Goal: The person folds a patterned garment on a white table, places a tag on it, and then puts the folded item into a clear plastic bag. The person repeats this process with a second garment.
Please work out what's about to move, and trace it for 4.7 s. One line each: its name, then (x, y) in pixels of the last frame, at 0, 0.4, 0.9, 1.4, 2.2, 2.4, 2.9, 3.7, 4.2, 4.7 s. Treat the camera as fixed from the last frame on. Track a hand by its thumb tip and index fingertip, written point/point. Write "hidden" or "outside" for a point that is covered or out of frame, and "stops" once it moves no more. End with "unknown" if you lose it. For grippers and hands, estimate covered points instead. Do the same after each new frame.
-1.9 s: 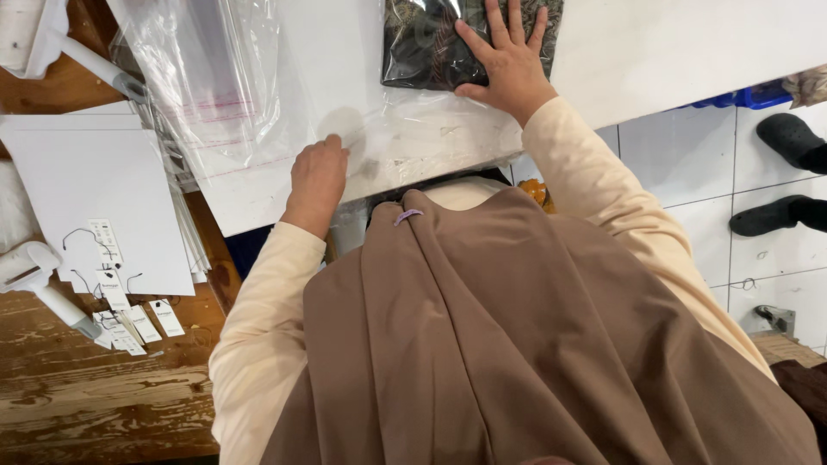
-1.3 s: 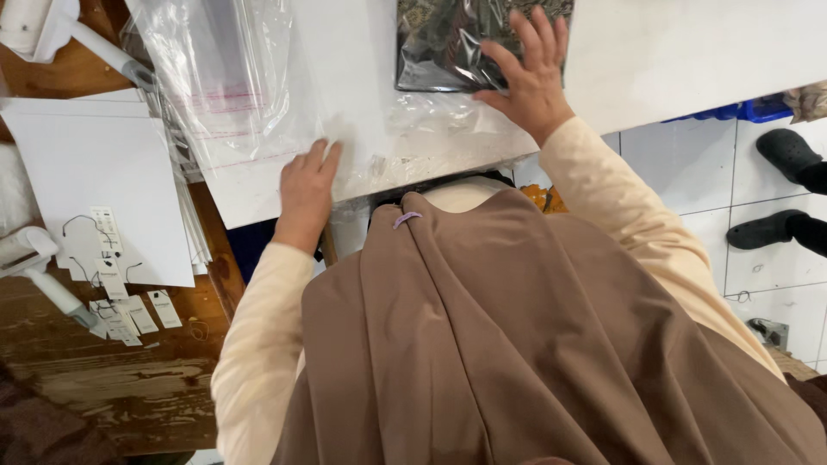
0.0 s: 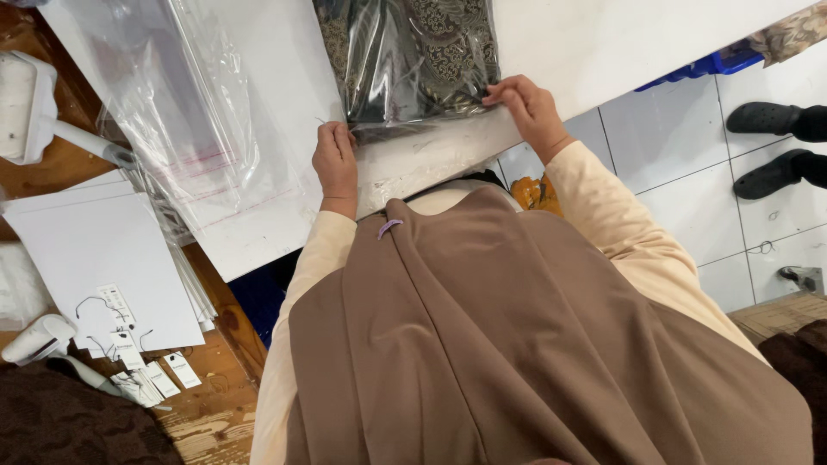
dark patterned shirt in clear packaging: (407, 39) (419, 40) (432, 11) outside outside stops
left hand: (340, 127)/(344, 130) (354, 117)/(350, 121) (359, 109)/(355, 114) (364, 128)/(359, 118) (212, 100)/(197, 91) (196, 87)/(150, 67) (424, 18)/outside (384, 5)/outside (452, 86)/(442, 34) (401, 14)/outside
right hand: (496, 103)/(492, 89) (506, 70)/(513, 81) (511, 62)/(516, 41) outside (327, 45)/(320, 31) outside outside outside (518, 80)/(516, 74) outside

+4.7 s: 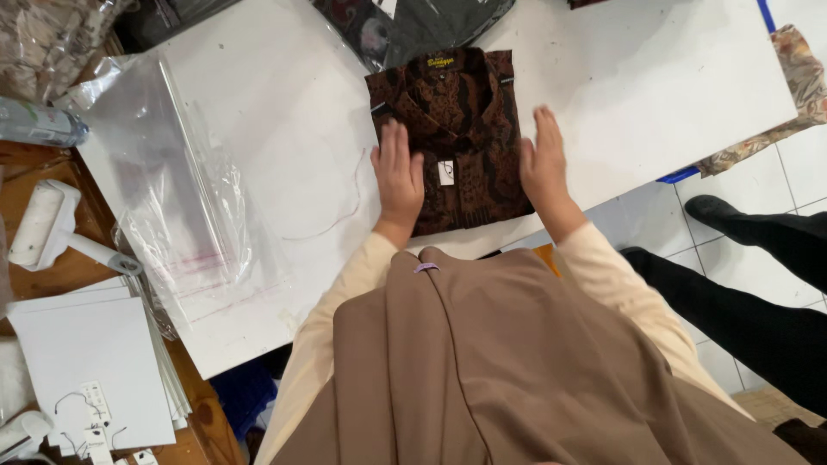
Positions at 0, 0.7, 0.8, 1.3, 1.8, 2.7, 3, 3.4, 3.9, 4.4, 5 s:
folded brown batik shirt: (450, 139) (447, 152) (445, 150) (446, 151) (454, 156) (255, 299) (200, 407) (185, 370) (241, 280) (412, 245) (453, 213)
clear plastic bag: hidden hidden hidden hidden hidden hidden (240, 238) (351, 184) (386, 156) (389, 163) (395, 176)
left hand: (432, 154)/(416, 122) (452, 152)/(432, 118) (460, 167)/(450, 133) (421, 165)/(399, 139) (433, 184)/(418, 154) (277, 347)/(271, 338) (227, 434)/(223, 423) (218, 408)/(215, 395) (261, 349)/(249, 332) (351, 277)/(359, 271) (402, 227)/(404, 224)
right hand: (517, 137)/(533, 106) (508, 147)/(525, 127) (519, 181)/(530, 178) (489, 188)/(500, 173) (463, 212)/(471, 182) (311, 236)/(305, 231) (291, 250)/(291, 248) (437, 218)/(424, 216) (441, 190)/(438, 187) unknown

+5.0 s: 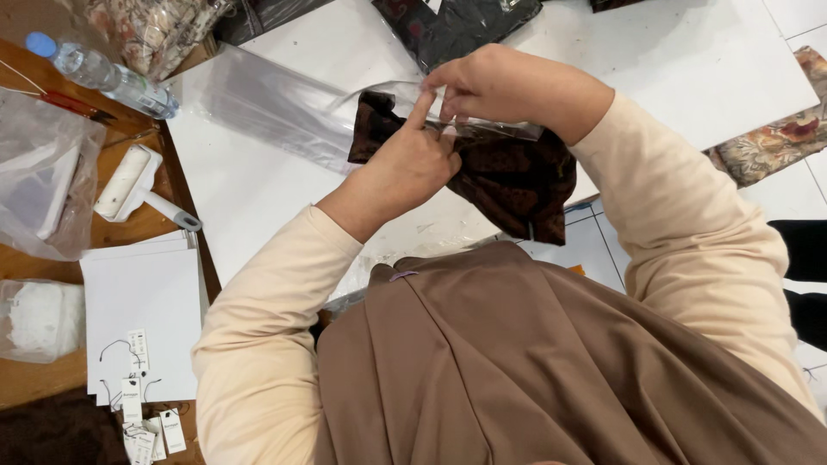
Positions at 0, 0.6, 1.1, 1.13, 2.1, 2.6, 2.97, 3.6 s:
folded brown batik shirt: (481, 168) (496, 178) (492, 174) (497, 174) (493, 179) (500, 189) (477, 170) (453, 158)
clear plastic bag: (433, 114) (458, 123) (441, 118) (439, 116) (455, 11) (527, 7) (509, 39) (475, 60)
left hand: (432, 168)/(433, 167) (443, 179)/(445, 178) (453, 176)/(449, 171) (454, 177)/(449, 172) (446, 200)/(446, 196) (461, 207)/(454, 200) (442, 195)/(437, 186) (454, 170)/(438, 174)
right hand: (455, 87)/(437, 62) (456, 102)/(458, 57) (459, 116)/(446, 83) (459, 105)/(447, 80) outside (547, 78)/(544, 58) (544, 115)/(529, 97) (491, 161)/(474, 138)

